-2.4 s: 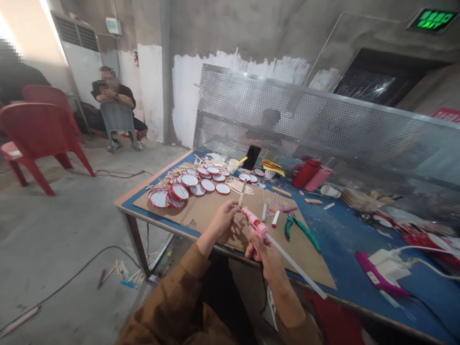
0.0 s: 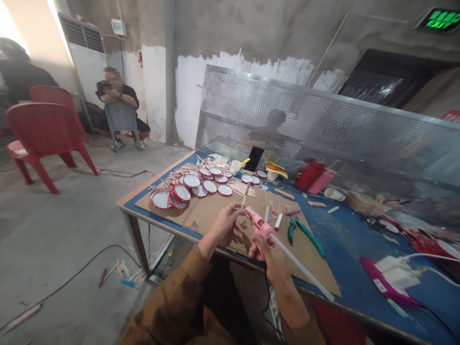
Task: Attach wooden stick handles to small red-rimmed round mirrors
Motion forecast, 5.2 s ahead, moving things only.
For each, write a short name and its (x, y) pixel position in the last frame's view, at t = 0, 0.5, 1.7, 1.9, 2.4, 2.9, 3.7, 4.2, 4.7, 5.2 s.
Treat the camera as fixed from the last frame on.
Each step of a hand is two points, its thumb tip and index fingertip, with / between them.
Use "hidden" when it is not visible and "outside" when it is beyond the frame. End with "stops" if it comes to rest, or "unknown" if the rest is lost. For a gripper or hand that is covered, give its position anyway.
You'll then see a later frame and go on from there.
pink hot glue gun: (261, 225) (260, 229) (263, 224) (263, 222) (267, 218) (265, 222) (260, 229) (261, 230) (264, 233) (331, 239)
right hand: (254, 233)/(253, 245) (254, 237)/(254, 252) (255, 231)/(257, 243) (256, 229)/(256, 240) (259, 225)/(259, 236) unknown

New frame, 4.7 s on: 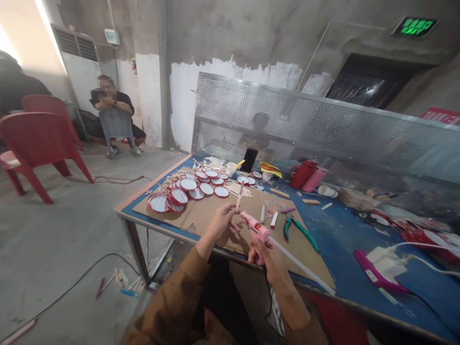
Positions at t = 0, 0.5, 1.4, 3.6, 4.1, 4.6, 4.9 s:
pink hot glue gun: (257, 229) (316, 232) (323, 240) (334, 247) stops
bunch of wooden sticks: (234, 190) (234, 190) (234, 190) (233, 189) (227, 196) (227, 196) (229, 193)
right hand: (253, 237)/(252, 248) (310, 244)/(310, 249) (317, 235)/(312, 235) (233, 194)/(238, 194) (223, 187)/(225, 191) (229, 191)/(228, 194) (235, 198)/(233, 200)

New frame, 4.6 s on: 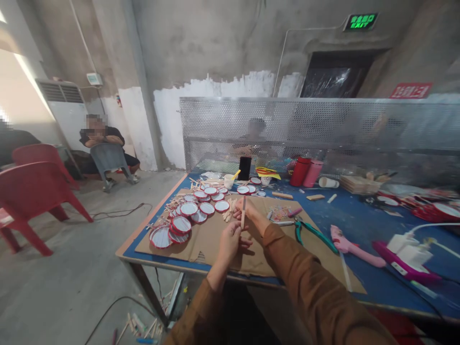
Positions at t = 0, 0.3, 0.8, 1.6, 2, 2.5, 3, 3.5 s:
right hand: (231, 206)/(231, 210) (238, 213)/(237, 215) (246, 222)/(246, 226) (266, 219)/(263, 223) (248, 225)/(247, 228) (280, 206)/(278, 209) (265, 210)/(266, 216) (245, 218)/(249, 221)

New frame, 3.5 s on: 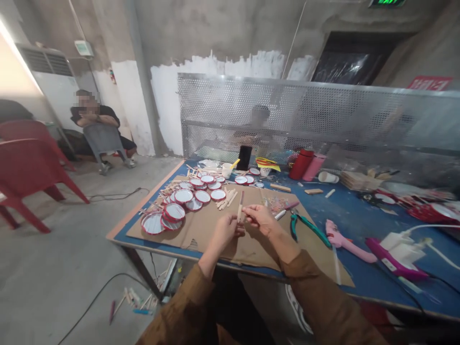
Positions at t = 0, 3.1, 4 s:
flat wooden stick handle: (240, 210) (242, 220) (241, 220)

